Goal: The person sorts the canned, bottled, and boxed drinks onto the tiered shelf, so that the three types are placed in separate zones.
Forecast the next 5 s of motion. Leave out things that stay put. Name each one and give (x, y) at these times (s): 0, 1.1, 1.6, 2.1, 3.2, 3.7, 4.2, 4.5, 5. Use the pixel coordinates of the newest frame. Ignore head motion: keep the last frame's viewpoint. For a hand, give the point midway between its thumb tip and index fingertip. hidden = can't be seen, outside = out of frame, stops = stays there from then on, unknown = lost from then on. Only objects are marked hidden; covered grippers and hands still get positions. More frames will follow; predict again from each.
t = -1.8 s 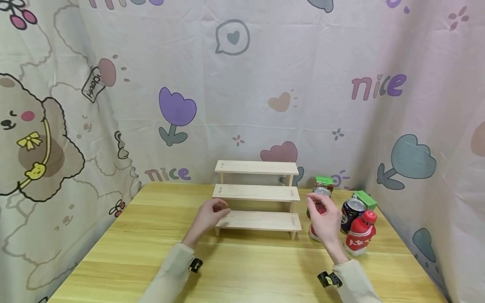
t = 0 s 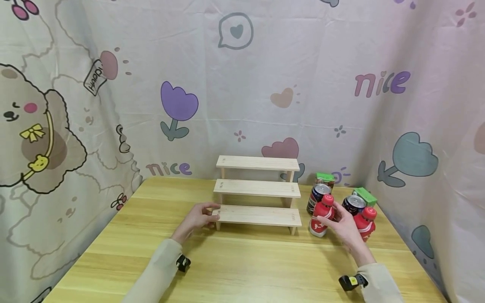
red and white bottle: (322, 216) (321, 215) (318, 209) (306, 198) (266, 170) (260, 157) (251, 146) (247, 144) (244, 143)
right hand: (322, 209) (322, 211) (320, 203) (307, 192) (262, 161) (255, 148) (245, 136) (242, 136) (238, 134)

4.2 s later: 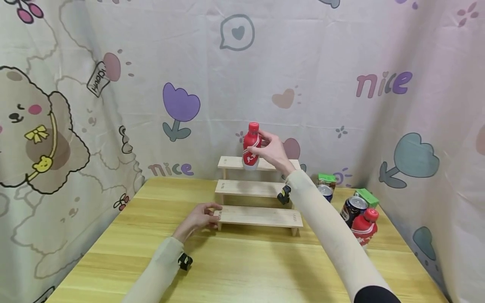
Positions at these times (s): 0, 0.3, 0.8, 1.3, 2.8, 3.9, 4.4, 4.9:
right hand: (246, 137) (243, 136) (240, 135) (237, 134) (247, 137) (263, 171) (280, 179) (301, 185)

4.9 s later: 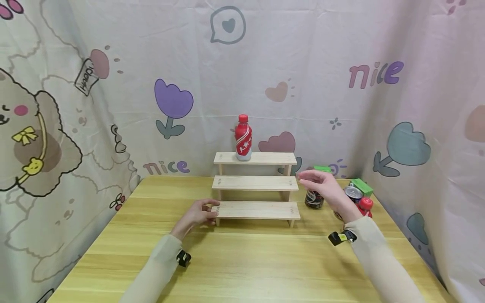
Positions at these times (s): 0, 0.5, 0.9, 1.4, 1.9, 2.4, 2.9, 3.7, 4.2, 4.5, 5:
red and white bottle: (365, 209) (365, 209) (365, 209) (365, 209) (357, 220) (357, 221) (357, 220) (341, 207) (323, 195) (315, 193) (302, 183)
right hand: (296, 179) (321, 181) (337, 182) (352, 193) (357, 210) (355, 211) (355, 212) (347, 197) (328, 185) (320, 180) (306, 171)

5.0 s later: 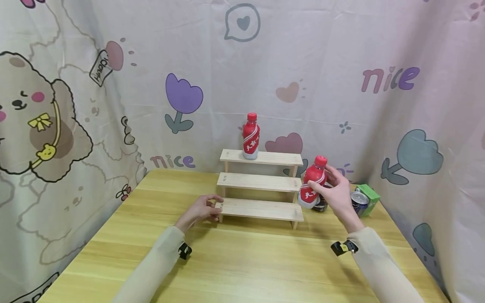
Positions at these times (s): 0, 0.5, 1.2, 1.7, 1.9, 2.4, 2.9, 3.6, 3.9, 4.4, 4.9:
red and white bottle: (313, 183) (301, 175) (289, 167) (282, 155) (282, 151) (278, 141) (273, 139) stops
right hand: (313, 173) (300, 166) (288, 159) (281, 147) (279, 142) (275, 133) (269, 129) (267, 128) (267, 127) (267, 128) (273, 129)

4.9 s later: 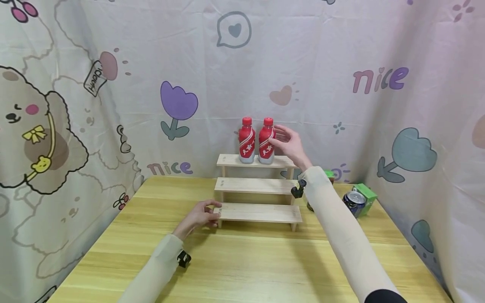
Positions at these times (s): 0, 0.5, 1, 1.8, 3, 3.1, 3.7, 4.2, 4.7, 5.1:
right hand: (268, 132) (278, 141) (289, 151) (302, 166) (315, 184) (315, 184) (316, 189) (315, 189) (315, 185) (318, 180)

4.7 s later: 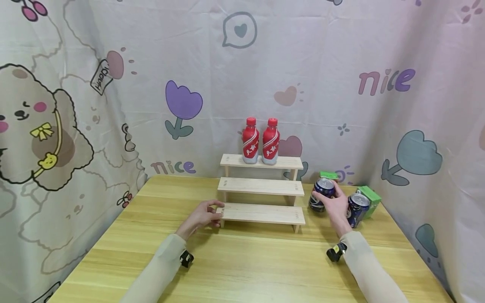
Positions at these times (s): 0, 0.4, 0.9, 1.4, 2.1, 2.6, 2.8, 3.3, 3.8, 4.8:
dark blue Pepsi can: (322, 194) (322, 191) (319, 184) (308, 181) (283, 180) (275, 176) (270, 176) (259, 172) (254, 172) (251, 172)
right hand: (319, 186) (321, 181) (316, 174) (304, 172) (280, 171) (269, 169) (265, 168) (254, 166) (247, 164) (247, 163)

